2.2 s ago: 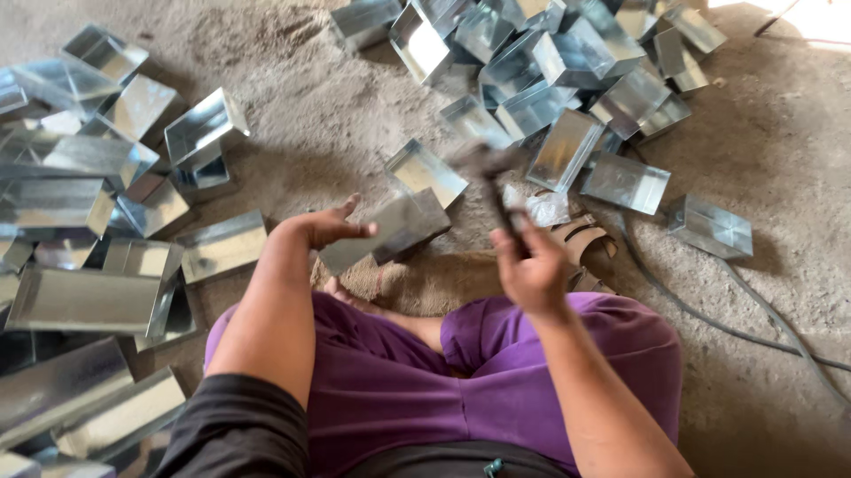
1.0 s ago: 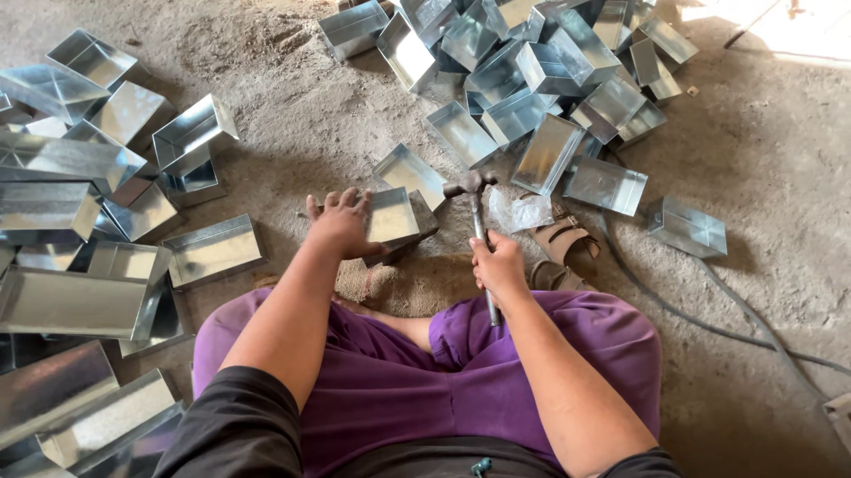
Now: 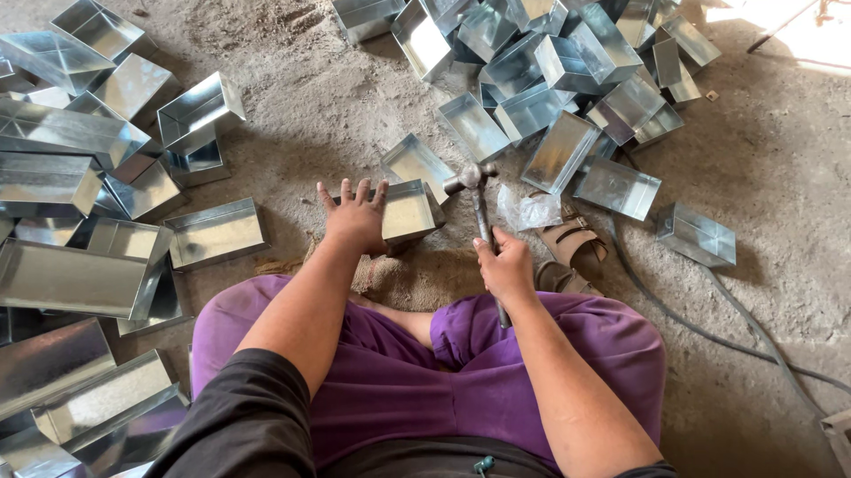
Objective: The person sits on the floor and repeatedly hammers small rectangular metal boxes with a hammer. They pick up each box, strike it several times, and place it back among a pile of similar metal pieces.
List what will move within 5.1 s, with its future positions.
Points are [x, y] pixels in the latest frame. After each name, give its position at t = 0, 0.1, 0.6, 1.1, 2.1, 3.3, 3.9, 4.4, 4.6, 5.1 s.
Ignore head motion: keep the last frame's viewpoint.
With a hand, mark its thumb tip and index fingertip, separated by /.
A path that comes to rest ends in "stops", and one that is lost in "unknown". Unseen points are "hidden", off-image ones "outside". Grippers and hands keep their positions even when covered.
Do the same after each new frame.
ball-peen hammer: [484, 226] [483, 220] [455, 216] [456, 218] [461, 274] [424, 398] [452, 269] [472, 218] [463, 205] [437, 221]
small rectangular metal box: [394, 212] [390, 212] [385, 216] [374, 204] [515, 137] hidden hidden hidden hidden hidden
small rectangular metal box: hidden hidden hidden hidden hidden [246, 352] [245, 186] [361, 211] [361, 206] [365, 202]
left hand: [388, 254]/[382, 176] [381, 252]/[380, 177] [375, 253]/[385, 180] [362, 241]/[362, 172] [505, 147]/[503, 92] [290, 371]/[272, 334] [264, 245]/[200, 157] [366, 252]/[362, 174] [369, 247]/[366, 170] [368, 244]/[369, 169]
right hand: [474, 239]/[476, 245] [475, 234]/[480, 235] [458, 236]/[468, 216] [462, 242]/[467, 222] [467, 289]/[477, 263] [470, 404]/[485, 387] [440, 260]/[455, 244] [461, 227]/[482, 185] [449, 228]/[465, 190] [433, 240]/[439, 202]

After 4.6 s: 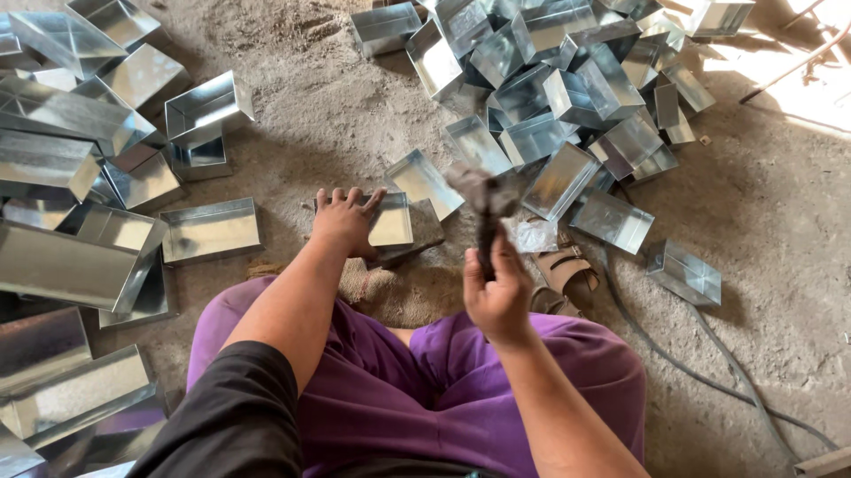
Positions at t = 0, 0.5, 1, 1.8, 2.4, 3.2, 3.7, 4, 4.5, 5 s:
ball-peen hammer: [487, 236] [454, 246] [446, 250] [589, 215] [540, 225] [457, 197] [540, 230] [515, 248] [505, 251] [507, 249]
small rectangular metal box: [374, 222] [378, 219] [380, 224] [385, 214] [433, 217] [427, 220] [387, 221] [393, 222] [398, 215] [402, 237]
left hand: [378, 264]/[382, 187] [377, 261]/[385, 186] [385, 269]/[384, 189] [385, 208]/[396, 199] [401, 205]/[407, 191] [398, 217]/[404, 198] [387, 212]/[398, 201] [380, 200]/[385, 190] [409, 245]/[391, 181] [384, 238]/[360, 179]
right hand: [470, 257]/[491, 222] [448, 265]/[458, 229] [447, 270]/[457, 240] [554, 241]/[586, 209] [525, 242]/[547, 208] [453, 219]/[461, 182] [530, 258]/[545, 230] [506, 263]/[518, 240] [497, 261]/[508, 238] [499, 261]/[512, 237]

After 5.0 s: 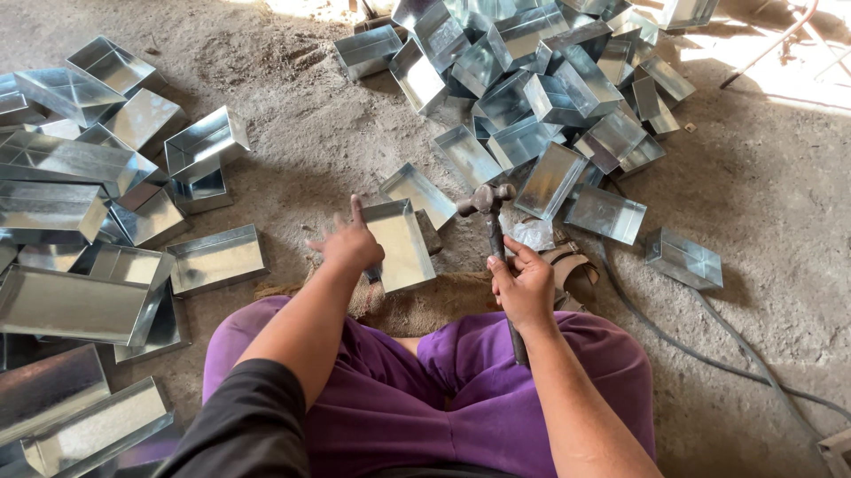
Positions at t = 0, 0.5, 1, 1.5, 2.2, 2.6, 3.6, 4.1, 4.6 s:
ball-peen hammer: [497, 247] [493, 252] [540, 215] [522, 215] [456, 205] [507, 222] [482, 246] [529, 236] [450, 249]
small rectangular metal box: [396, 246] [381, 238] [376, 225] [419, 222] [418, 230] [375, 232] [380, 236] [367, 257] [355, 255]
left hand: [378, 248]/[350, 193] [353, 226]/[362, 209] [377, 216]/[383, 211] [386, 216]/[390, 208] [393, 218]/[398, 205] [377, 224]/[388, 217] [389, 275]/[372, 196] [382, 265]/[359, 203] [371, 245]/[337, 220]
right hand: [490, 259]/[501, 235] [486, 266]/[496, 243] [522, 253]/[535, 239] [515, 240]/[525, 220] [457, 232]/[463, 202] [496, 244]/[506, 231] [471, 268]/[481, 260] [517, 272]/[525, 253] [451, 267]/[458, 249]

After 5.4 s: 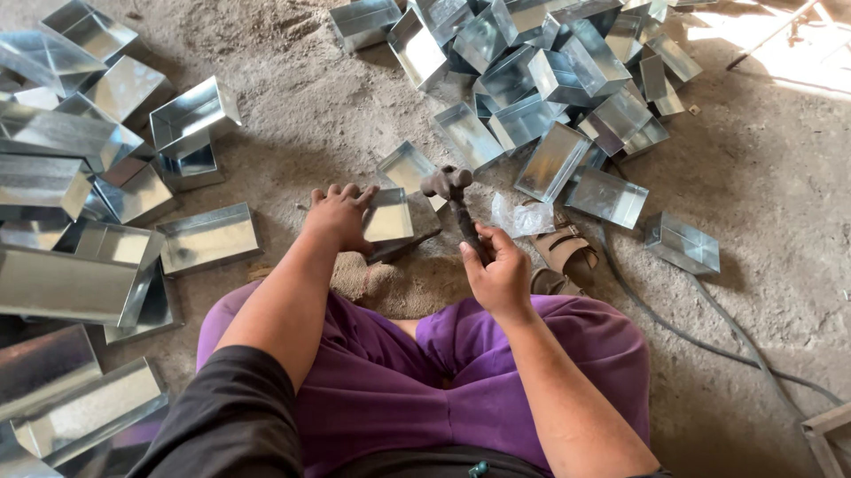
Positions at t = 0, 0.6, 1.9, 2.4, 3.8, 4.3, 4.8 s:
ball-peen hammer: [465, 224] [498, 219] [536, 213] [464, 221] [519, 161] [491, 196] [475, 303]
small rectangular metal box: [374, 218] [403, 185] [359, 233] [360, 237] [417, 210] [425, 210] [396, 221]
left hand: [372, 259]/[375, 185] [404, 235]/[371, 150] [378, 225]/[365, 204] [372, 238]/[355, 209] [418, 260]/[401, 179] [415, 257]/[403, 179] [392, 262]/[386, 189]
right hand: [465, 246]/[474, 231] [494, 240]/[504, 214] [522, 243]/[529, 233] [460, 239]/[470, 224] [510, 187]/[517, 172] [494, 224]/[502, 203] [470, 305]/[472, 266]

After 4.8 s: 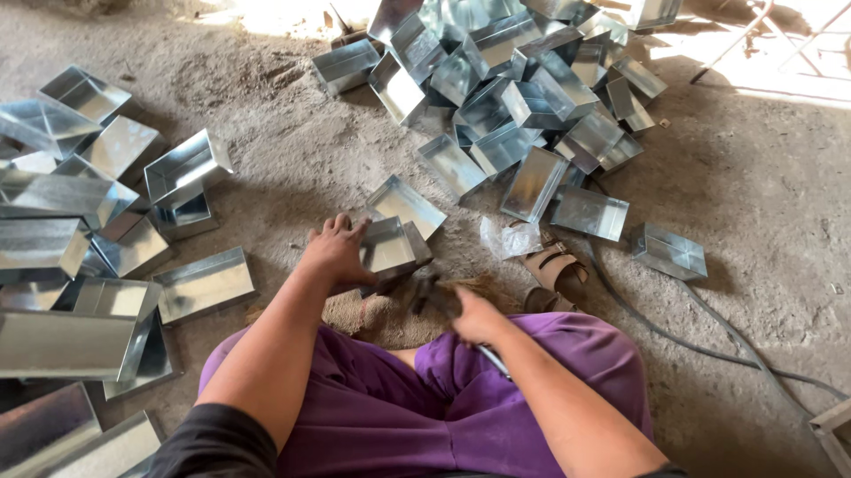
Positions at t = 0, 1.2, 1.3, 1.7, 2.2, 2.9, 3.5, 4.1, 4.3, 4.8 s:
ball-peen hammer: [459, 323] [457, 332] [453, 322] [445, 303] [454, 307] [496, 263] [526, 218] [464, 230] [495, 222] [592, 177]
small rectangular metal box: hidden hidden hidden hidden [182, 455] [341, 239] [359, 233] [360, 237] [363, 237] [427, 236]
left hand: [374, 287]/[365, 218] [164, 371]/[133, 357] [152, 401]/[123, 391] [210, 403]/[184, 391] [173, 436]/[176, 417] [383, 222]/[383, 198] [375, 234]/[402, 217] [384, 230]/[390, 219] [392, 228]/[392, 223] [399, 226]/[395, 206]
right hand: [454, 324]/[454, 287] [440, 338]/[429, 306] [443, 328]/[433, 296] [453, 313]/[446, 282] [463, 321]/[445, 286] [495, 277]/[509, 235] [511, 244]/[538, 211] [468, 258]/[476, 227] [490, 247]/[499, 222] [523, 214]/[562, 182]

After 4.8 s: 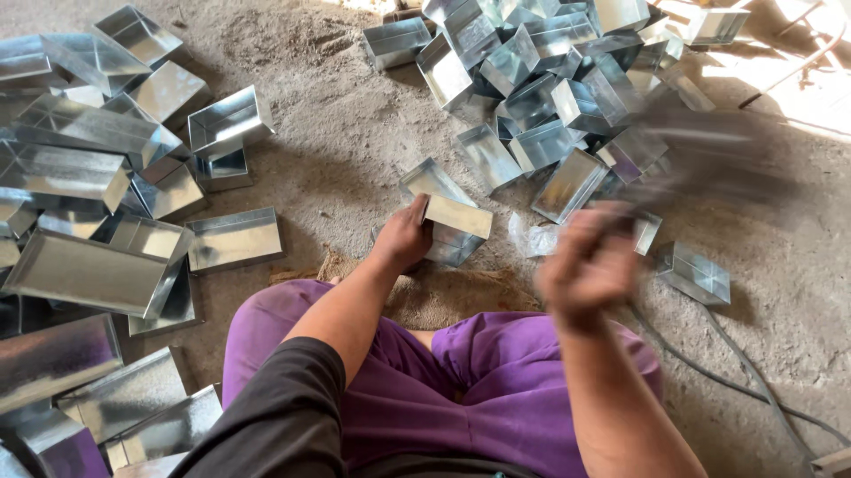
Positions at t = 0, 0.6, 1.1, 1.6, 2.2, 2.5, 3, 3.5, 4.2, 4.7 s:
ball-peen hammer: [652, 193] [573, 214] [492, 241] [487, 247] [474, 258] [520, 240] [519, 253] [466, 250] [464, 257] [493, 257]
small rectangular metal box: [453, 231] [401, 215] [392, 227] [388, 236] [406, 232] [392, 245] [375, 246] [375, 244] [395, 229] [387, 232]
left hand: [427, 217]/[426, 197] [427, 213]/[432, 202] [412, 226]/[424, 217] [413, 221]/[414, 218] [397, 274]/[409, 197] [394, 272]/[391, 200] [385, 240]/[355, 211] [383, 239]/[356, 211] [387, 269]/[396, 198] [415, 223]/[371, 188]
right hand: [571, 221]/[619, 194] [554, 244]/[575, 212] [493, 263]/[502, 241] [490, 268]/[499, 243] [484, 280]/[487, 256] [513, 263]/[516, 246] [484, 271]/[486, 262] [468, 275]/[476, 249] [476, 281]/[477, 255] [483, 272]/[486, 255]

